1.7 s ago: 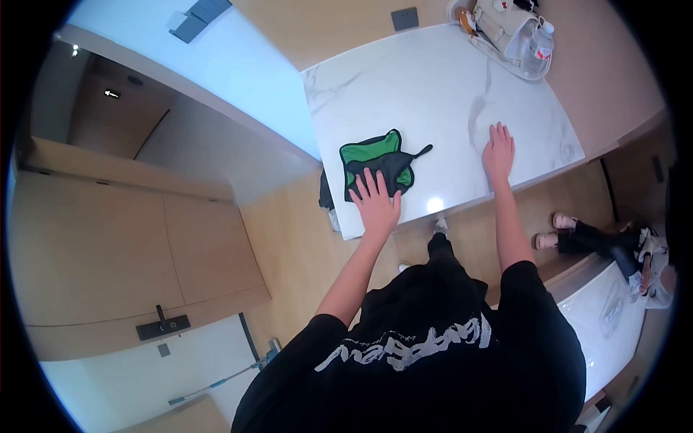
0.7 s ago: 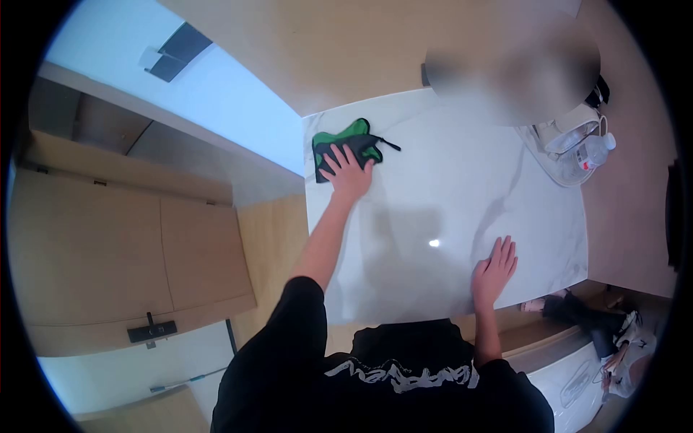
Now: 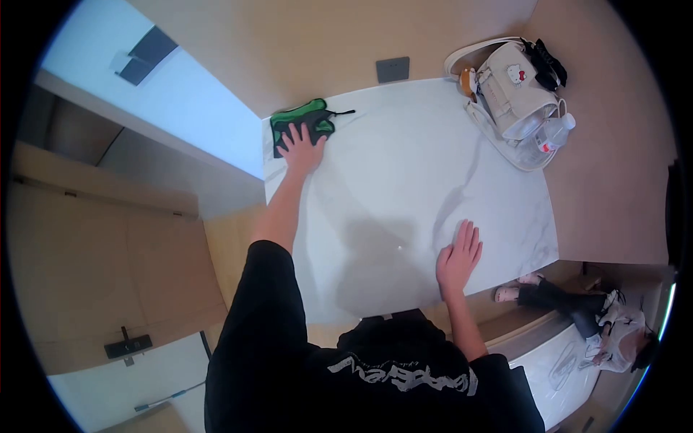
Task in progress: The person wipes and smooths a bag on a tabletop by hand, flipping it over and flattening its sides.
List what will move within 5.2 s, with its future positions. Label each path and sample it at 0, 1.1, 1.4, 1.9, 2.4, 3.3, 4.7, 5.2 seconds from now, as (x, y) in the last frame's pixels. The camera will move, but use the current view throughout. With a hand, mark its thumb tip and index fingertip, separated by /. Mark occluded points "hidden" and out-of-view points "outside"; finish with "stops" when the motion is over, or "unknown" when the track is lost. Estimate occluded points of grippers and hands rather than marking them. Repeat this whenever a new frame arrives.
green and dark grey cleaning cloth: hidden (315, 287) (304, 237) (285, 131) (293, 140) (326, 303) (342, 296) (348, 284)
right hand: (451, 248)/(464, 223) (469, 249)/(460, 246) (466, 252)/(460, 247) (446, 242)/(464, 223) (445, 241)/(465, 223) (353, 295)/(358, 284) (382, 286)/(380, 280) (388, 304)/(383, 294)

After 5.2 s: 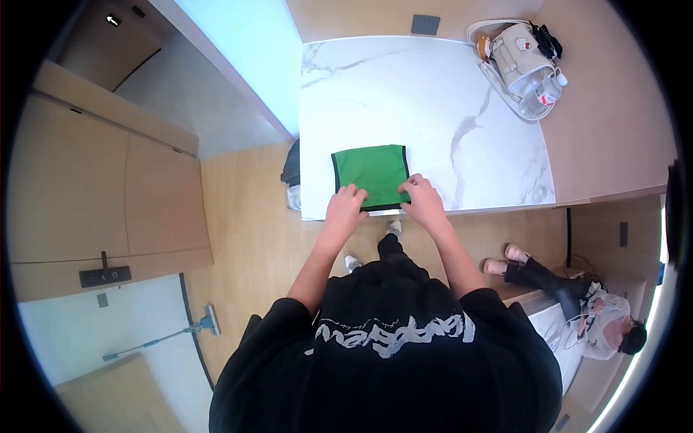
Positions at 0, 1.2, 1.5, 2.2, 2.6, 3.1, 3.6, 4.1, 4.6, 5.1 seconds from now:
green and dark grey cleaning cloth: (371, 176) (370, 180) (370, 179) (364, 107) (354, 58) (354, 56) (373, 119) (388, 170) (393, 69) (391, 53)
left hand: (362, 212)/(364, 199) (368, 200)/(368, 183) (373, 186)/(361, 163) (366, 113)/(354, 93) (355, 61)/(344, 48) (357, 56)/(346, 44) (378, 122)/(367, 101) (394, 178)/(383, 153) (399, 72)/(387, 55) (395, 54)/(381, 41)
right hand: (407, 203)/(403, 192) (407, 202)/(404, 195) (380, 184)/(386, 162) (370, 112)/(378, 92) (357, 61)/(364, 46) (359, 55)/(368, 43) (382, 122)/(392, 105) (396, 180)/(407, 157) (402, 72)/(408, 57) (399, 52)/(403, 41)

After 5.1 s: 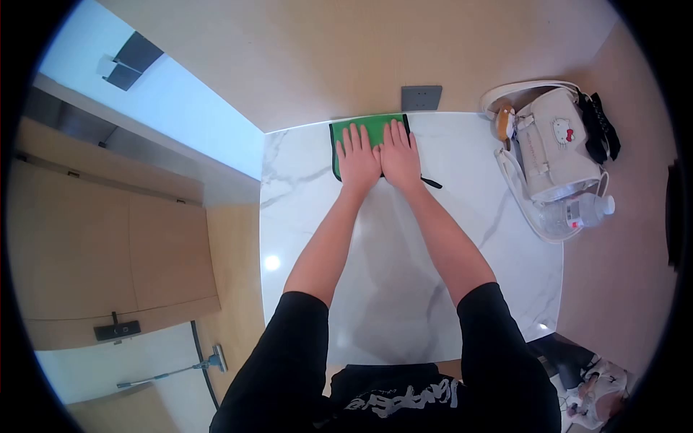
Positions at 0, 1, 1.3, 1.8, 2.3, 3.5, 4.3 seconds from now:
green and dark grey cleaning cloth: (371, 146) (404, 353) (415, 331) (429, 196) (422, 139) (449, 347) (462, 205)
left hand: (376, 146)/(359, 126) (411, 362)/(400, 346) unknown
right hand: (381, 146)/(389, 125) (413, 362)/(428, 345) (425, 334)/(442, 314) (421, 188)/(442, 170) (410, 120)/(436, 114) (445, 365)/(467, 344) (461, 197)/(477, 176)

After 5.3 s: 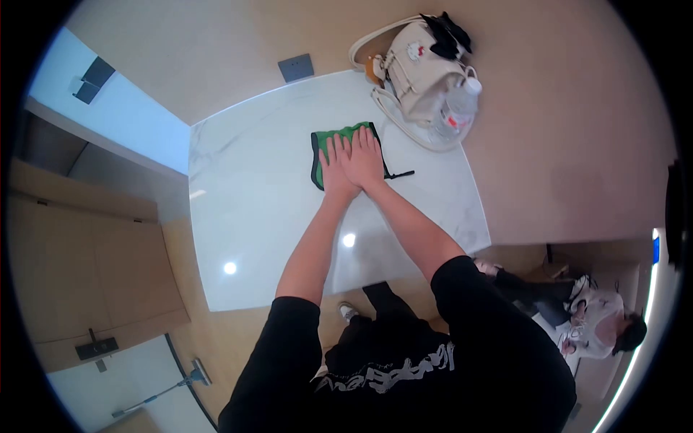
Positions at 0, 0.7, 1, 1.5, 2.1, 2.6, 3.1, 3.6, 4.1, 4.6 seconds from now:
green and dark grey cleaning cloth: (348, 156) (424, 254) (441, 232) (446, 230) (446, 231) (446, 231) (439, 232) (445, 221) (429, 219) (251, 257)
left hand: (364, 166)/(346, 138) (436, 271)/(433, 244) (456, 257)/(451, 221) (462, 260)/(457, 220) (461, 261)/(456, 221) (459, 261)/(456, 222) (459, 258)/(454, 221) (448, 237)/(448, 220) (431, 236)/(430, 215) (250, 271)/(241, 252)
right hand: (342, 146)/(359, 130) (431, 259)/(446, 240) (456, 230)/(460, 218) unknown

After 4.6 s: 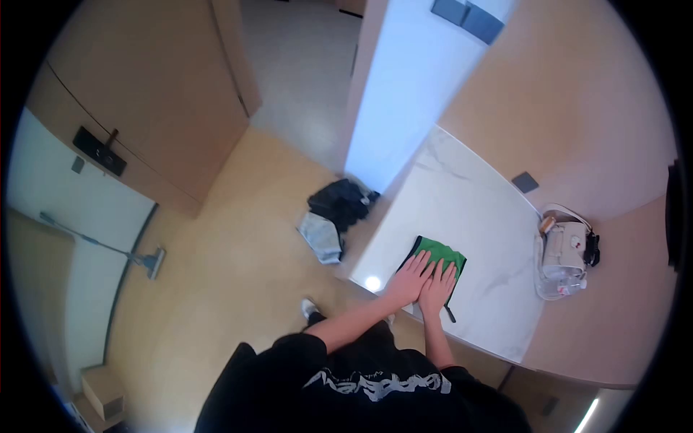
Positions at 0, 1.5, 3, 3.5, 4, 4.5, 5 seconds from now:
green and dark grey cleaning cloth: (432, 271) (368, 234) (430, 210) (454, 159) (429, 232) (421, 277) (416, 275)
left hand: (429, 281)/(433, 262) (346, 229)/(352, 228) (383, 256)/(375, 228) (387, 253)/(378, 227) (387, 253)/(379, 229) (393, 266)/(390, 249) (412, 239)/(409, 228)
right hand: (430, 279)/(444, 261) (366, 233)/(391, 232) (418, 198)/(444, 197) (445, 149)/(463, 148) (417, 247)/(433, 233) (396, 308)/(419, 301) (442, 256)/(453, 254)

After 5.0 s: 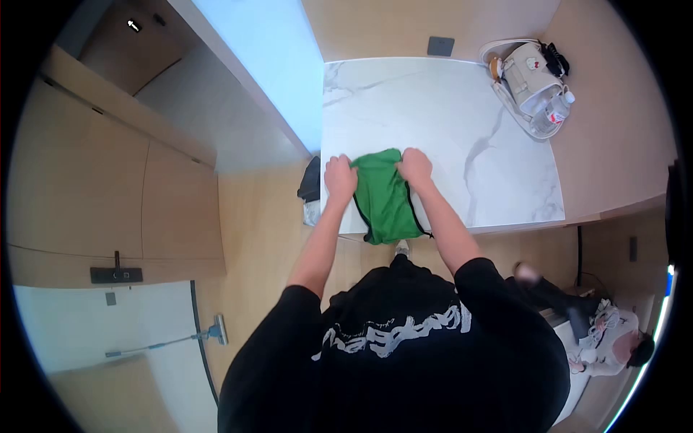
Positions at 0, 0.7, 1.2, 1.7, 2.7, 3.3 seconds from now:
green and dark grey cleaning cloth: (384, 197) (396, 173) (395, 181) (393, 189) (387, 117) hidden
left hand: (355, 168)/(345, 161) (364, 169)/(365, 154) (409, 210)/(403, 183) (403, 219)/(400, 195) (341, 344)/(339, 342) (353, 340)/(349, 335)
right hand: (396, 164)/(408, 156) (433, 169)/(432, 161) (360, 370)/(342, 369) (426, 291)/(422, 292) (386, 128)/(393, 109) unknown

